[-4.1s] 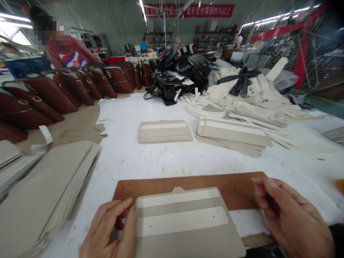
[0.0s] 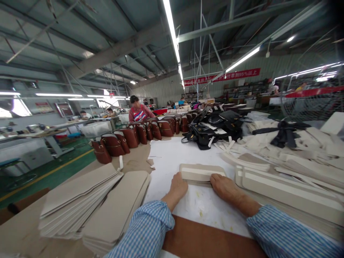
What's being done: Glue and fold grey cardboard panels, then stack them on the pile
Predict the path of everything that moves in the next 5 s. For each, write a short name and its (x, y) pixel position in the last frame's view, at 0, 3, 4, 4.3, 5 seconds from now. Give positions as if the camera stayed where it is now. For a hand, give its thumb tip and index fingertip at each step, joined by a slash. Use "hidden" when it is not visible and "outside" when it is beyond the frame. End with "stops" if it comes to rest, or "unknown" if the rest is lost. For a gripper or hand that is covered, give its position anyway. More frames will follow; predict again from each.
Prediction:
glue bottle with green nozzle: hidden hidden (206, 235) (202, 235) (193, 231)
grey cardboard panel: (202, 172) outside outside outside outside
left hand: (189, 178)/(185, 174) outside outside stops

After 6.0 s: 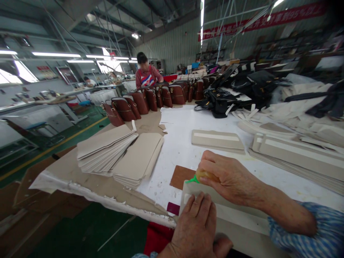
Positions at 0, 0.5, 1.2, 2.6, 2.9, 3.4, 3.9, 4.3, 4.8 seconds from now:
glue bottle with green nozzle: (206, 176) (205, 175) (216, 176) (227, 175) (235, 176) (248, 178) (263, 182) (266, 183) (258, 181)
right hand: (202, 174)/(204, 180) (202, 174)/(205, 179) (211, 175)/(213, 178) (219, 174)/(226, 178) (225, 174)/(234, 179) (238, 176)/(246, 180) (251, 181)/(259, 185) (254, 181)/(261, 185) (247, 179)/(252, 183)

